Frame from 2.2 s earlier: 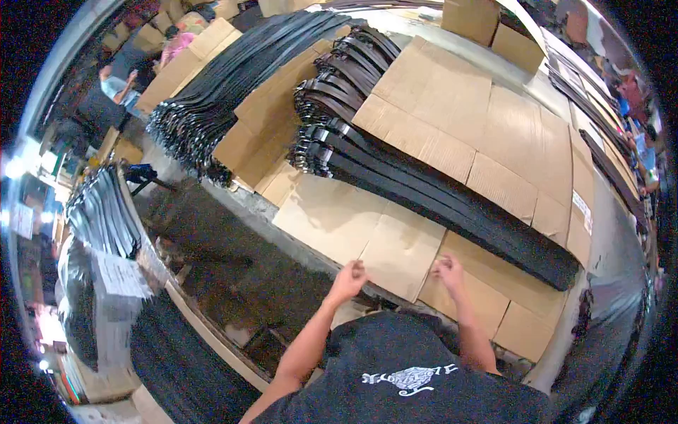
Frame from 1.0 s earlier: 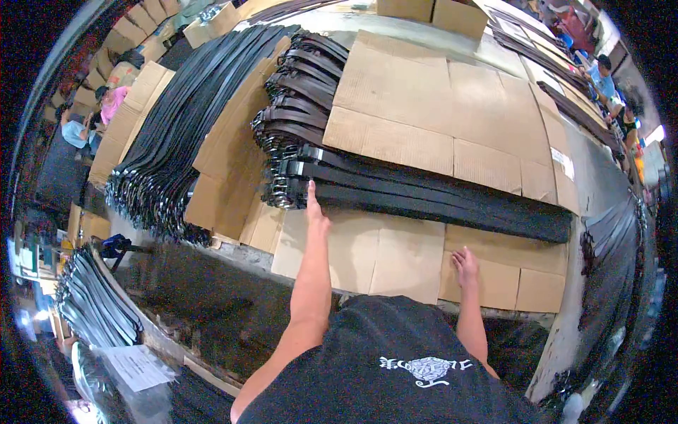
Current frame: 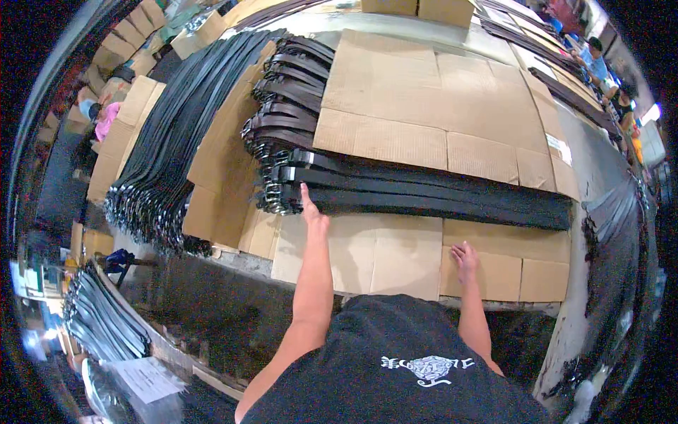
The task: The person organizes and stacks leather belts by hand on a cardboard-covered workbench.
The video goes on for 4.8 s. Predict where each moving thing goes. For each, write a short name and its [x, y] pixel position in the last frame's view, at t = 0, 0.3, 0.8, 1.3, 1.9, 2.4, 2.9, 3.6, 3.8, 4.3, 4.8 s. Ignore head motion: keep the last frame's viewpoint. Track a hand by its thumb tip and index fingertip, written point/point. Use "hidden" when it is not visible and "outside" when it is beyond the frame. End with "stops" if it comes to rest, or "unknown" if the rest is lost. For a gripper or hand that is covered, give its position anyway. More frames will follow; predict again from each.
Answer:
bundle of black leather belts: [426, 206] [426, 206] [426, 206] [429, 207] [405, 209] [412, 215] [417, 225] [429, 217] [427, 218] [420, 234] [421, 148]
left hand: [302, 186]/[312, 182] [301, 185]/[311, 181] [296, 189]/[307, 185] [290, 189]/[307, 182] [281, 228]/[298, 210] [276, 260]/[289, 233] [275, 257]/[293, 231] [281, 279]/[308, 223] [263, 288]/[285, 237] [219, 248]/[237, 205] [296, 51]/[295, 64]
right hand: [466, 242]/[463, 244] [466, 242]/[463, 242] [466, 243]/[462, 244] [467, 243]/[464, 244] [378, 234]/[381, 217] [290, 268]/[289, 222] [325, 254]/[337, 232] [502, 245]/[493, 217] [530, 251]/[526, 223] [586, 253]/[575, 237] [596, 166]/[587, 164]

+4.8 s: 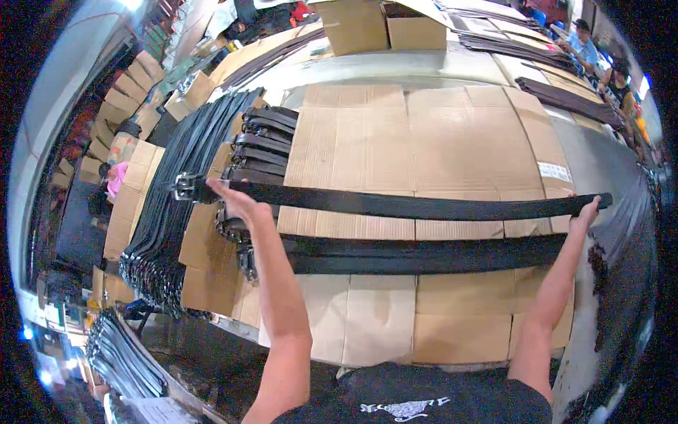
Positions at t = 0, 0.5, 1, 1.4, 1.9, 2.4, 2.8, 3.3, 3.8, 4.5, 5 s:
bundle of black leather belts: [397, 207] [404, 173] [410, 177] [422, 172] [423, 168] [399, 167] [390, 165] [403, 165] [428, 167] [401, 165] [388, 159]
left hand: [208, 180]/[225, 175] [277, 122]/[282, 137] [291, 131]/[292, 150] [292, 135]/[295, 150] [288, 139]/[289, 144] [290, 146]/[290, 161] [292, 143]/[284, 157] [292, 147]/[288, 157] [289, 143]/[289, 156] [290, 151]/[269, 162] [291, 147]/[253, 165]
right hand: [597, 195]/[586, 193] [563, 154]/[560, 160] [556, 151]/[555, 159] [553, 157]/[570, 162] [496, 169]/[492, 154] [450, 168]/[444, 150] [396, 170]/[389, 154] [431, 168]/[423, 150] [524, 170]/[523, 161] [472, 163]/[469, 134] [289, 156]/[295, 134]

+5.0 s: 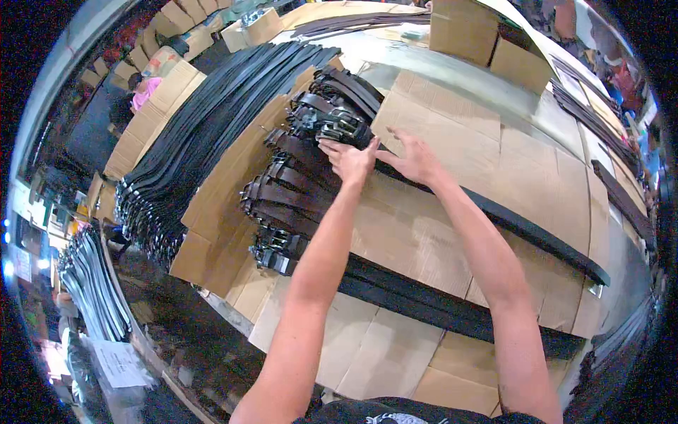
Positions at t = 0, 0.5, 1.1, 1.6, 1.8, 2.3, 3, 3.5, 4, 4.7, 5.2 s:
bundle of black leather belts: [471, 199] [496, 210] [489, 207] [478, 201] [479, 203] [478, 201] [494, 209] [498, 212] [485, 206] stops
left hand: [378, 141]/[318, 142] [380, 153]/[321, 144] [377, 168]/[326, 150] [366, 164]/[329, 143] [352, 157]/[332, 147] [345, 135]/[342, 135] [344, 133]/[341, 144] [348, 132]/[329, 139] [330, 111]/[334, 130] [323, 121]/[295, 125] [307, 161]/[284, 146]
right hand: [380, 157]/[393, 129] [343, 146]/[352, 126] [359, 158]/[365, 113] [365, 159]/[369, 130] [362, 156]/[365, 138] [357, 153]/[364, 141] [362, 151]/[368, 141] [367, 149]/[373, 141] [369, 155]/[376, 145] [363, 157]/[372, 137] [359, 155]/[369, 132]

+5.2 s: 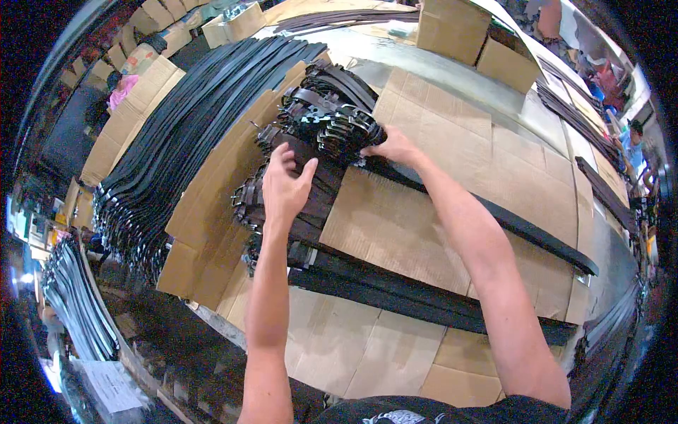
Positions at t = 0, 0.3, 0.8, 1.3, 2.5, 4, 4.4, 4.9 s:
bundle of black leather belts: [406, 305] [406, 305] [406, 305] [407, 310] [399, 325] [464, 335] [471, 241] [471, 228]
left hand: [312, 162]/[285, 146] [308, 239]/[290, 221] [325, 305]/[314, 302] [309, 276]/[312, 267] [280, 306]/[291, 289] [263, 406]/[272, 332] [355, 195]/[336, 171] [397, 165]/[360, 187]
right hand: [363, 155]/[371, 131] [363, 153]/[374, 119] [420, 305]/[424, 303] [465, 333]/[457, 335] [444, 330]/[423, 328] [592, 364]/[585, 346] [615, 292]/[608, 283] [599, 269]/[590, 264]

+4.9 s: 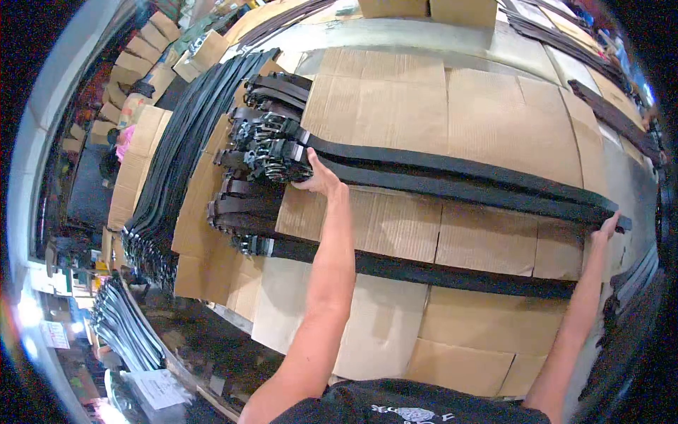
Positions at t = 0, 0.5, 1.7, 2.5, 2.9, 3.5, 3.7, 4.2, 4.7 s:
bundle of black leather belts: [440, 187] [461, 189] [473, 190] [457, 184] [454, 182] [449, 183] [447, 182] stops
left hand: [311, 150]/[296, 177] [307, 148]/[296, 161] [310, 144]/[317, 140] [318, 133]/[327, 135] [320, 143]/[334, 154] [327, 189]/[309, 193] [313, 203]/[298, 193] [295, 171]/[296, 148] [285, 160]/[287, 138]
right hand: [617, 211]/[605, 205] [616, 220]/[606, 207] [610, 206]/[601, 211] [575, 191]/[563, 184] [565, 196]/[560, 197] [468, 199]/[479, 176] [443, 201]/[446, 176] [438, 192]/[437, 170] [440, 190]/[435, 167]

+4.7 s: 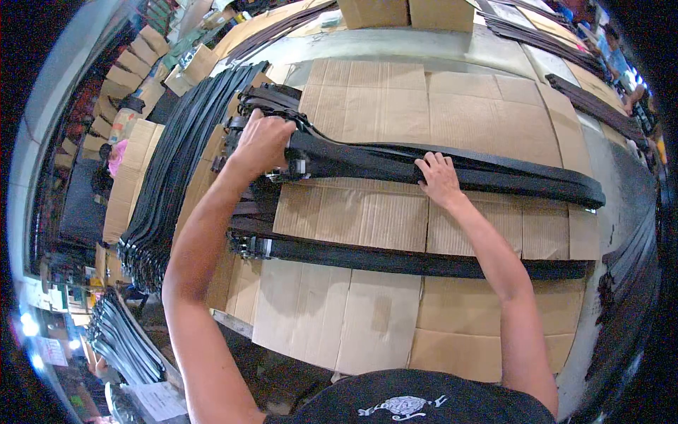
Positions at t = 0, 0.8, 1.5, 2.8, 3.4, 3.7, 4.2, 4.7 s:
bundle of black leather belts: [426, 173] [433, 199] [444, 207] [433, 189] stops
bundle of black leather belts: [408, 262] [408, 262] [408, 262] [408, 262] [411, 256] [405, 255] [410, 266] [446, 274]
left hand: [283, 159]/[284, 138] [286, 208]/[290, 192] [301, 197]/[302, 187] [289, 245]/[294, 248] [273, 234]/[275, 240] [258, 245]/[261, 244] [184, 324]/[217, 282] [199, 235]/[223, 219]
right hand: [425, 182]/[419, 161] [577, 204]/[574, 192] [578, 227]/[581, 207] [551, 264]/[541, 264] [544, 263]/[537, 267] [493, 279]/[482, 290] [473, 265]/[456, 267] [631, 279]/[624, 269]

